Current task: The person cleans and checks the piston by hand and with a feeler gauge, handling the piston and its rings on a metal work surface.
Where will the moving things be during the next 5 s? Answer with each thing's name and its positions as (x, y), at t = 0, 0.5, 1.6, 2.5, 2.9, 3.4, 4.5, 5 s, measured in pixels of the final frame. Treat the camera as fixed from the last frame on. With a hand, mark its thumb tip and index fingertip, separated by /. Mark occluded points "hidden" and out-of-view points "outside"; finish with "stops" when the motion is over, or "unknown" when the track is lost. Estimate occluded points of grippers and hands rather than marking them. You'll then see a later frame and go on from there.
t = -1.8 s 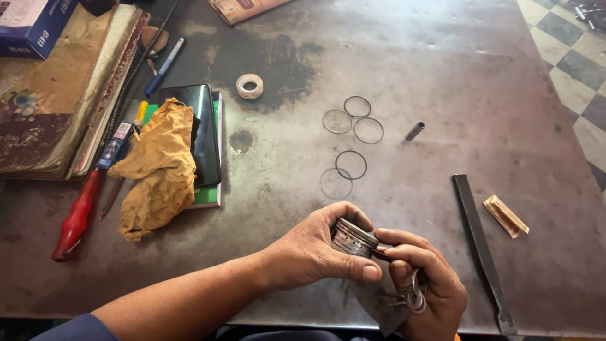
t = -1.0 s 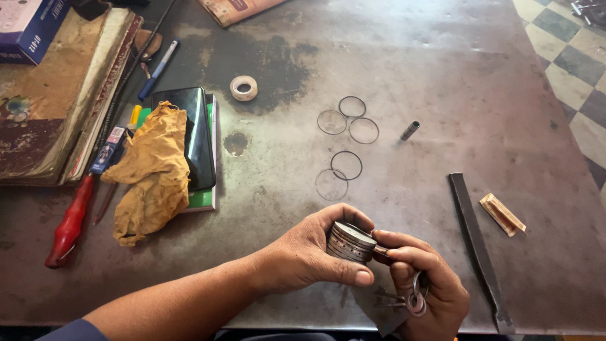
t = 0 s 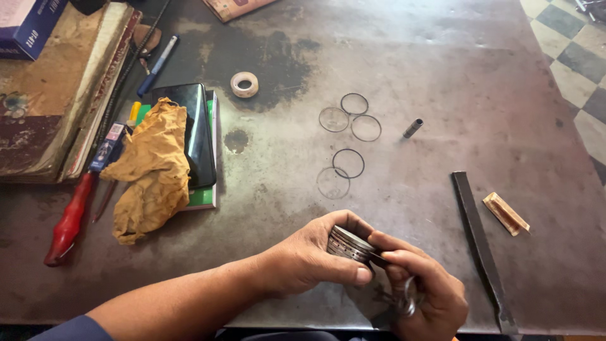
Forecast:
feeler gauge on key ring with keys: (401, 289) (387, 295) (392, 293) stops
right hand: (384, 263)/(382, 252) (372, 268)/(373, 256) (381, 270)/(384, 255) (377, 265)/(380, 254) (370, 269)/(373, 255) (374, 271)/(378, 257) (381, 266)/(380, 256) (384, 265)/(384, 254)

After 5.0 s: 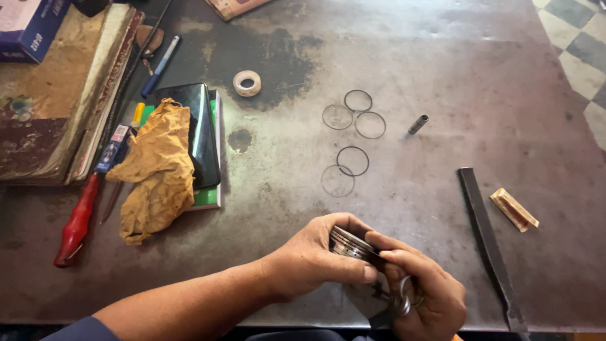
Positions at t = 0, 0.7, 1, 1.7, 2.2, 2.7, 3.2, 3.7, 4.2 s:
feeler gauge on key ring with keys: (400, 290) (398, 291) (383, 295) (391, 296) (399, 289) (401, 286) (402, 287) (401, 288) (406, 291)
left hand: (370, 276)/(377, 242) (365, 273)/(374, 242) (369, 284)/(372, 248) (369, 281)/(371, 245) (366, 269)/(373, 234) (361, 271)/(378, 225) (355, 267)/(381, 227) (357, 269)/(379, 227) (347, 267)/(386, 231)
right hand: (388, 261)/(388, 250) (386, 262)/(387, 250) (372, 271)/(373, 254) (381, 267)/(381, 254) (383, 266)/(386, 251) (386, 262)/(386, 250) (383, 269)/(385, 252) (380, 271)/(384, 250) (387, 269)/(386, 252)

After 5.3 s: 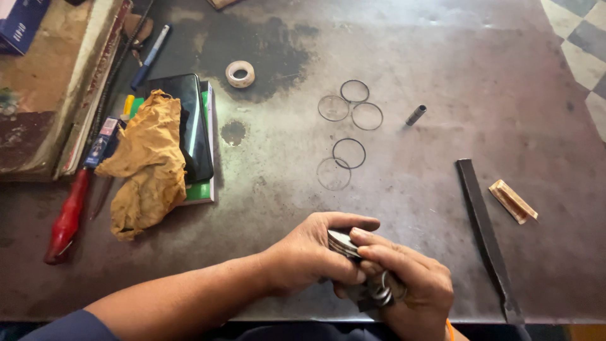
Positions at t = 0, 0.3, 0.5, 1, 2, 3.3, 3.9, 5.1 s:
feeler gauge on key ring with keys: (380, 288) (392, 286) (392, 287) (381, 290) (393, 285) (387, 285) (380, 286) (386, 283)
right hand: (361, 270)/(370, 249) (363, 274)/(378, 249) (370, 267)/(377, 251) (362, 266)/(368, 249) (382, 256)/(383, 243) (375, 258)/(377, 245) (368, 261)/(370, 243) (376, 258)/(377, 243)

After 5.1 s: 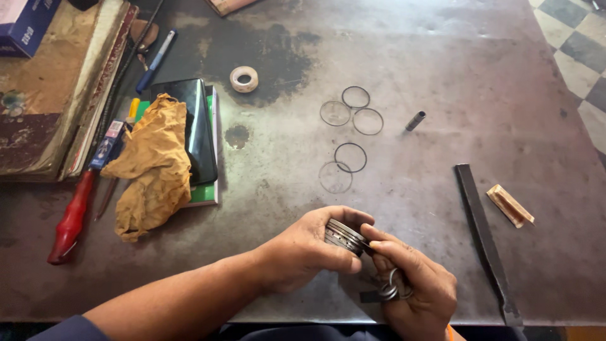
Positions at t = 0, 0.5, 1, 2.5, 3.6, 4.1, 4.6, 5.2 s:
grooved metal piston: (344, 239) (344, 244) (341, 240) (342, 248) (347, 248) (343, 249) stops
feeler gauge on key ring with keys: (386, 282) (384, 286) (381, 281) (383, 287) (388, 289) (379, 290) (379, 289) (369, 292)
left hand: (354, 265)/(372, 222) (355, 272)/(373, 237) (355, 267)/(367, 237) (355, 277)/(364, 231) (359, 282)/(376, 215) (358, 279)/(373, 226) (362, 276)/(373, 231) (361, 280)/(366, 228)
right hand: (376, 258)/(377, 243) (372, 260)/(373, 247) (364, 257)/(367, 244) (370, 261)/(370, 247) (365, 269)/(373, 250) (363, 263)/(368, 249) (366, 261)/(369, 247) (353, 272)/(363, 248)

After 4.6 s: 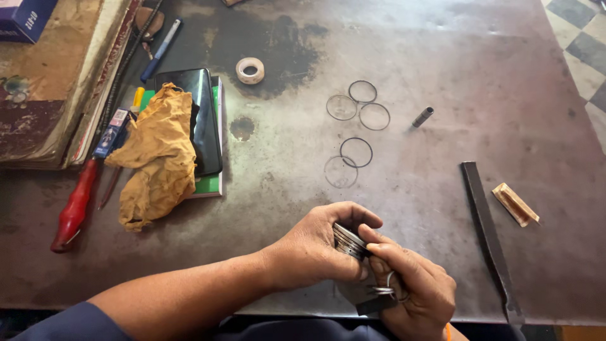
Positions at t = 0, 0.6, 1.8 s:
left hand: (366, 272)/(378, 227) (366, 276)/(371, 223) (355, 270)/(371, 210)
right hand: (370, 257)/(374, 243) (357, 268)/(368, 244) (370, 259)/(373, 243)

